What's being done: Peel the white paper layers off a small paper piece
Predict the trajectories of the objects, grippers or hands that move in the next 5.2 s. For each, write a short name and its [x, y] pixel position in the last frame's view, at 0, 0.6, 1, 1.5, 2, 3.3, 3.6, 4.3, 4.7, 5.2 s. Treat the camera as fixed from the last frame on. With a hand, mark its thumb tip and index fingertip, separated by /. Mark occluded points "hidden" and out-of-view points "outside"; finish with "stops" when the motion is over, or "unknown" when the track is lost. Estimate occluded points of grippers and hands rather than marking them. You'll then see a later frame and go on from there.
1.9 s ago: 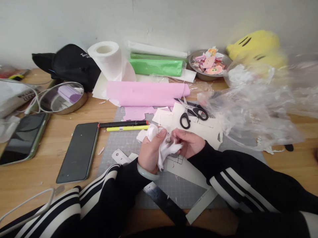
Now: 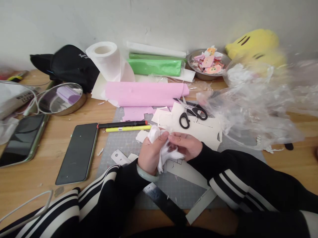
right hand: [168, 135]/[172, 142] [170, 135]/[175, 146] [170, 134]/[175, 142] [168, 134]/[170, 143] [173, 137]/[173, 142] [174, 141]/[175, 147] [168, 141]/[172, 145] [169, 146]/[171, 151] [171, 143]/[175, 151] [170, 135]/[173, 144]

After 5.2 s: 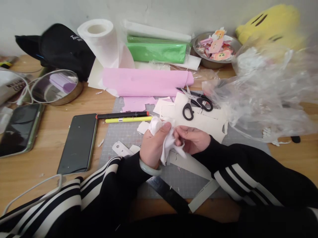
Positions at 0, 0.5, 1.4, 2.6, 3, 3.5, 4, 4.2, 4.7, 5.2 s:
right hand: [174, 126]/[177, 136] [168, 144]/[174, 142] [173, 135]/[175, 136] [173, 139]/[177, 141] [178, 137]/[178, 143] [184, 127]/[187, 134] [185, 110]/[191, 129] [182, 118]/[181, 120] [184, 123]/[181, 120] [176, 124]/[177, 122]

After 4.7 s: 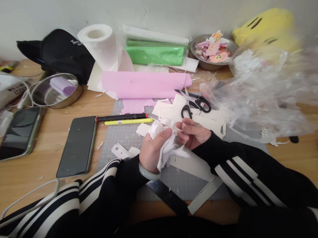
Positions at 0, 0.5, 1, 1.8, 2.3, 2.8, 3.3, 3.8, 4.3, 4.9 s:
crumpled white tissue: [167, 147] [167, 147] [167, 146] [175, 154] [174, 153] [174, 152] [172, 152] [170, 149] [171, 149] [173, 153]
small white paper piece: [169, 124] [169, 123] [168, 124] [165, 126] [167, 128] [171, 126] [172, 130] [169, 127] stops
thin metal tweezers: [178, 140] [179, 139] [193, 122] [182, 136] [186, 130] [192, 137] [195, 132] [190, 132] [186, 134] hidden
left hand: [173, 129]/[172, 131] [174, 129]/[172, 131] [174, 130]/[170, 132] [188, 151]/[187, 157] [183, 150]/[186, 148] [173, 128]/[165, 124] [174, 128]/[169, 131] [166, 126]/[162, 128] [168, 127]/[162, 129] [171, 129]/[165, 130]
right hand: [182, 125]/[180, 122] [174, 126]/[175, 124] [187, 114]/[194, 130] [170, 134]/[171, 134] [176, 128]/[176, 131] [176, 134]/[174, 136] [180, 129]/[174, 127] [175, 130]/[174, 130] [175, 132]/[169, 132] [173, 133]/[175, 128]

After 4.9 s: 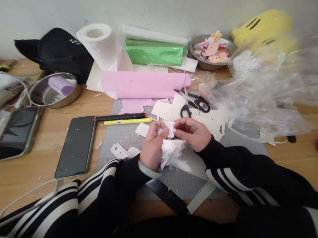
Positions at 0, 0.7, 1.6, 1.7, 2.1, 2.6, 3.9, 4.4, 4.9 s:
crumpled white tissue: [172, 152] [177, 160] [176, 158] [176, 158] [177, 160] [179, 168] [179, 161] [180, 142] [174, 136]
small white paper piece: [168, 129] [173, 134] [171, 133] [171, 133] [170, 133] [173, 137] [175, 119] stops
left hand: [171, 129]/[164, 130] [180, 135]/[177, 128] [178, 134]/[173, 127] [179, 134]/[173, 127] [182, 136]/[175, 128] [184, 143]/[179, 131] [188, 176]/[177, 128] [180, 140]/[175, 129] [169, 132]/[169, 122]
right hand: [172, 132]/[175, 127] [176, 137]/[175, 131] [175, 136]/[172, 131] [175, 136]/[172, 131] [172, 134]/[173, 130] [176, 137]/[174, 133] [180, 119]/[183, 116] [180, 121]/[183, 115] [181, 116]/[179, 117]

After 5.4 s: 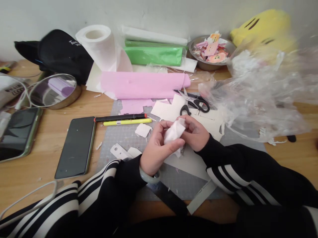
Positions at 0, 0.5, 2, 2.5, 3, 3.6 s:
crumpled white tissue: [174, 134] [168, 135] [157, 132] [161, 137] stops
left hand: [178, 137]/[174, 126] [171, 133]/[171, 123] [165, 125]/[162, 119] [165, 124]/[163, 125] [169, 127]/[166, 127] [172, 126]/[171, 128]
right hand: [171, 133]/[176, 124] [175, 122]/[172, 123] [170, 147]/[171, 151] [164, 151]/[170, 158] [169, 142]/[172, 145] [170, 129]/[175, 139]

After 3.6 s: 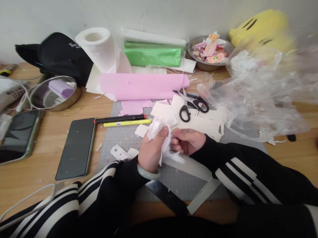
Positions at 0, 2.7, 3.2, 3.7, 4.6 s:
crumpled white tissue: [162, 138] hidden [162, 142] [159, 141] [160, 146]
right hand: [170, 129]/[175, 140] [161, 133]/[166, 139] [163, 132]/[167, 138] [164, 132]/[170, 139] [161, 131]/[169, 140]

